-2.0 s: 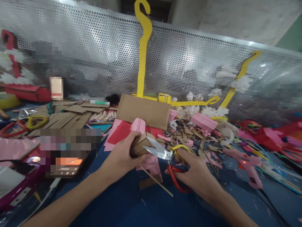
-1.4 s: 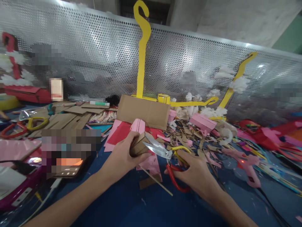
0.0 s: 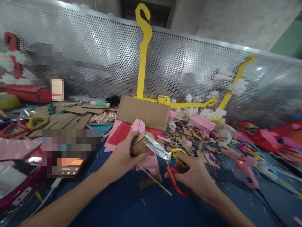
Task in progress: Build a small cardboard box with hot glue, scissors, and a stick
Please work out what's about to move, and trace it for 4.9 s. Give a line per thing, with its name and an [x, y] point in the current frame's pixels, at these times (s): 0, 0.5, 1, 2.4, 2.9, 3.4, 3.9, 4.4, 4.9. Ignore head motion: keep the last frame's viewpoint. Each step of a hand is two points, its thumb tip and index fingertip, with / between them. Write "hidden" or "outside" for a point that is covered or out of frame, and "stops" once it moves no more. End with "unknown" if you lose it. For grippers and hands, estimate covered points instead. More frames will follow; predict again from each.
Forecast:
small brown cardboard box: [141, 144] [141, 144] [141, 142] [131, 150] [131, 152] [131, 152] [132, 152] [137, 151] [137, 145]
scissors with red and yellow handles: [168, 156] [168, 157] [173, 154] [174, 150] [172, 152] stops
left hand: [149, 153]/[143, 138] [148, 153]/[143, 138] [148, 150]/[144, 137] [133, 129]/[141, 140] [133, 131]/[144, 140] [135, 131]/[144, 145] [134, 139]/[145, 139] [140, 145]/[147, 137] [139, 138]/[144, 137]
right hand: [167, 170]/[180, 170] [166, 170]/[181, 171] [168, 161]/[179, 164] [169, 156]/[179, 158] [168, 160]/[177, 160] [167, 161]/[175, 160] [167, 161]/[176, 160] [168, 160]/[176, 159] [168, 159]/[176, 159]

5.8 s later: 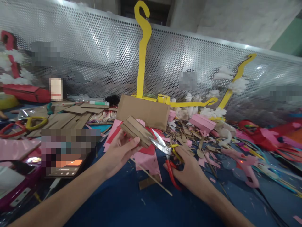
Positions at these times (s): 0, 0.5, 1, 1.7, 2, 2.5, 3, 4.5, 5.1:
small brown cardboard box: [137, 132] [139, 131] [139, 131] [139, 133] [138, 131] [135, 127] stops
right hand: [168, 162]/[173, 159] [170, 165]/[177, 164] [169, 165]/[180, 168] [170, 161]/[174, 161] [173, 160]/[175, 160] [176, 160]/[178, 160] [175, 160]/[181, 164] [168, 165]/[178, 166] [168, 166]/[175, 162]

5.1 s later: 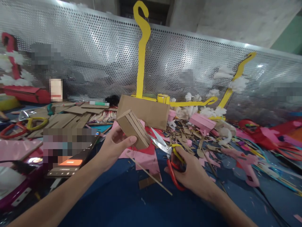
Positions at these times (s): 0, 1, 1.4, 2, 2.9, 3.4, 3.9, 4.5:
small brown cardboard box: [134, 129] [135, 131] [135, 131] [137, 130] [136, 139] [138, 139] [140, 141] [143, 144]
scissors with red and yellow handles: [169, 151] [165, 157] [165, 157] [171, 150] [170, 150] [171, 150] [173, 147] [169, 154]
left hand: [135, 137]/[135, 126] [134, 138]/[139, 132] [133, 136]/[139, 131] [133, 130]/[141, 126] [142, 143]/[143, 133] [141, 146]/[144, 136] [142, 147]/[144, 135] [148, 162]/[149, 141]
right hand: [168, 166]/[174, 163] [171, 168]/[175, 170] [171, 168]/[176, 172] [171, 162]/[172, 158] [173, 161]/[175, 148] [174, 161]/[175, 149] [174, 158]/[177, 147] [173, 166]/[173, 154]

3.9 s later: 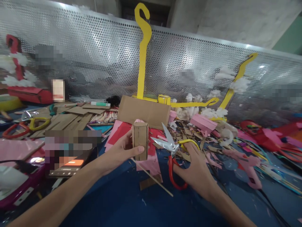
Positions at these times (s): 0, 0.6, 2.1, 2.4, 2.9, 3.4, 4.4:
small brown cardboard box: [140, 141] [144, 145] [137, 139] [140, 143] [140, 152] [141, 153] [139, 147]
scissors with red and yellow handles: [174, 148] [170, 154] [169, 155] [169, 155] [165, 164] [164, 165] [172, 150]
left hand: [143, 148]/[145, 135] [148, 163]/[150, 142] [142, 147]/[141, 133] [143, 156]/[145, 132] [153, 168]/[150, 145] [155, 168]/[151, 147] [140, 155]/[145, 137]
right hand: [175, 159]/[177, 147] [174, 167]/[174, 154] [172, 167]/[172, 156] [173, 168]/[173, 155] [171, 175]/[169, 163] [172, 177]/[169, 163] [176, 161]/[177, 160]

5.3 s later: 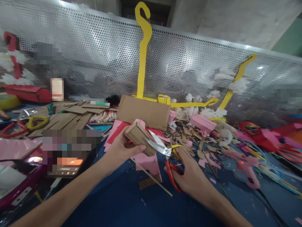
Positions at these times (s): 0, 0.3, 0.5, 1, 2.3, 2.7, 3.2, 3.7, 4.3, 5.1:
left hand: [146, 146]/[141, 132] [147, 149]/[145, 138] [148, 149]/[144, 138] [148, 150]/[145, 138] [144, 140]/[145, 132] [147, 146]/[145, 130] [146, 147]/[143, 133] [146, 147]/[144, 135] [145, 147]/[143, 133] [144, 146]/[142, 132]
right hand: [170, 163]/[171, 158] [171, 166]/[168, 158] [169, 167]/[170, 163] [169, 166]/[175, 168] [167, 164]/[172, 160] [170, 167]/[169, 161] [167, 167]/[171, 166] [168, 167]/[172, 168] [168, 167]/[172, 170] [165, 169]/[170, 155]

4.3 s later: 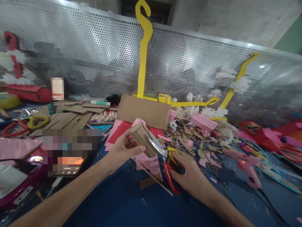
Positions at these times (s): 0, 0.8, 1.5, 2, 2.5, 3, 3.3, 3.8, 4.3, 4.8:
scissors with red and yellow handles: [165, 154] [168, 151] [165, 153] [167, 154] [167, 155] [169, 153] [178, 145] [174, 149] [172, 151] [170, 151]
left hand: [145, 147]/[144, 133] [145, 146]/[143, 131] [148, 149]/[146, 133] [149, 151]/[147, 136] [151, 154]/[148, 138] [149, 150]/[148, 136] [141, 137]/[148, 137] [143, 141]/[147, 136] [139, 142]/[147, 138] [141, 141]/[148, 139]
right hand: [168, 167]/[173, 170] [165, 169]/[170, 155] [168, 167]/[168, 159] [168, 166]/[170, 162] [169, 164]/[171, 165] [170, 161]/[171, 160] [172, 156]/[174, 148] [169, 160]/[171, 150] [168, 165]/[171, 155] [167, 165]/[170, 153]

